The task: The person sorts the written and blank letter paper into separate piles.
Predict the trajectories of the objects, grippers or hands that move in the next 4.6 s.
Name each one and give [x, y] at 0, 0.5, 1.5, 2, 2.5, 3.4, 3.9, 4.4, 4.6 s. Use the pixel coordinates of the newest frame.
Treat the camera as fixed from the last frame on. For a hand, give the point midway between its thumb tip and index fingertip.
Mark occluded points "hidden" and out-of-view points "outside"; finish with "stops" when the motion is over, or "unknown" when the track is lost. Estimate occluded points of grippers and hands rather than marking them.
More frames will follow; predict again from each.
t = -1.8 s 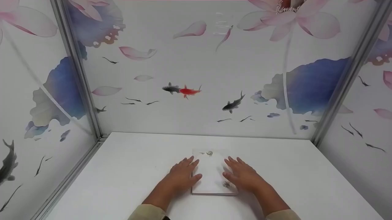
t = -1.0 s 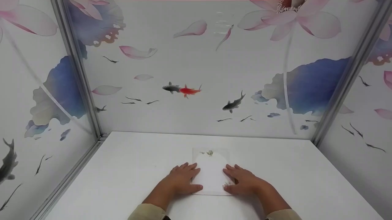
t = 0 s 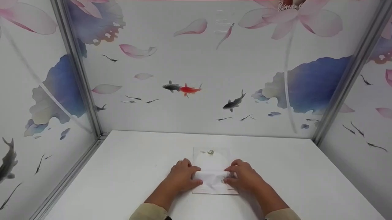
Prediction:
blank floral letter paper: [213, 169] [213, 168] [213, 169] [218, 165] [245, 164] [269, 172] stops
left hand: [205, 175] [204, 174] [197, 167] [201, 162] [228, 166] [253, 176] [254, 177] [245, 168] [230, 163]
right hand: [227, 176] [228, 175] [234, 167] [239, 164] [266, 164] [290, 172] [290, 172] [273, 161] [261, 159]

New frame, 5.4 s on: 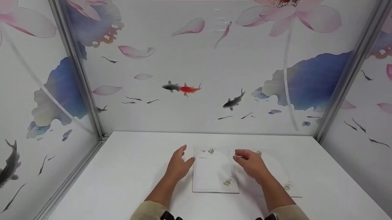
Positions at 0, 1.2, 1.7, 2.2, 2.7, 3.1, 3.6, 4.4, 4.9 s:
written floral letter paper: [214, 169] [212, 169] [212, 167] [212, 166] [213, 168] [213, 168] [211, 165] [183, 163] [167, 166]
left hand: [193, 151] [208, 175] [208, 174] [208, 174] [204, 167] [198, 163] [194, 160] [166, 158] [150, 160]
right hand: [236, 154] [224, 179] [224, 178] [225, 177] [229, 168] [235, 165] [233, 164] [203, 162] [187, 163]

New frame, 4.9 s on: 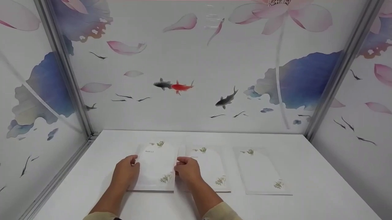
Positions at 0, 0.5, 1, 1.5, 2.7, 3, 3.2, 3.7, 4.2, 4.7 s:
left hand: [141, 160] [140, 163] [142, 159] [162, 154] [200, 161] [204, 173] [203, 177] [203, 177] [203, 175] [202, 172]
right hand: [179, 163] [175, 166] [180, 162] [208, 155] [223, 161] [220, 170] [220, 176] [220, 177] [221, 176] [222, 174]

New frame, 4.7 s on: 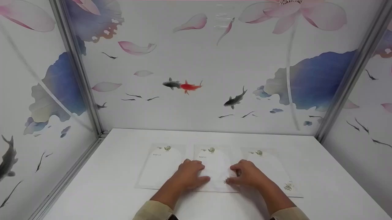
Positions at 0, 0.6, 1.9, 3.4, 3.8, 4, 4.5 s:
written floral letter paper: [216, 167] [215, 162] [185, 162] [161, 167] stops
left hand: [210, 172] [199, 160] [168, 154] [155, 155] [175, 154] [185, 154] [203, 155]
right hand: [230, 174] [238, 165] [207, 163] [187, 165] [198, 162] [209, 161] [233, 160]

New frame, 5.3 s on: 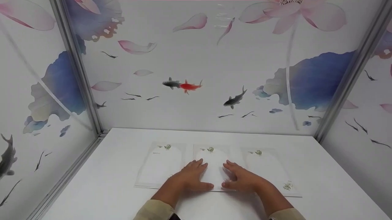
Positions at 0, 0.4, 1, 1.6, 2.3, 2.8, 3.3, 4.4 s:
blank floral letter paper: [214, 167] [214, 168] [214, 167] [215, 167] [214, 167] [216, 166] [236, 166] [266, 172]
left hand: [213, 174] [213, 176] [213, 174] [205, 166] [199, 164] [201, 164] [220, 165] [252, 178]
right hand: [225, 174] [225, 179] [225, 176] [228, 171] [234, 163] [237, 162] [257, 160] [281, 169]

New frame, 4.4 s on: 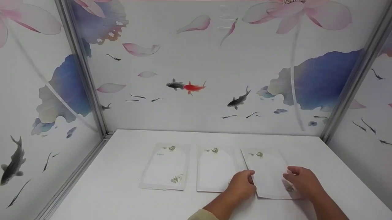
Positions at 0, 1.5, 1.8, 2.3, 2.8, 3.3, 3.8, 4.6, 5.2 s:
left hand: [256, 179] [223, 156] [207, 152] [209, 159] [214, 176] [214, 176] [213, 174] [207, 164] [203, 165]
right hand: [287, 170] [257, 157] [242, 153] [231, 164] [229, 180] [229, 179] [228, 176] [236, 165] [241, 165]

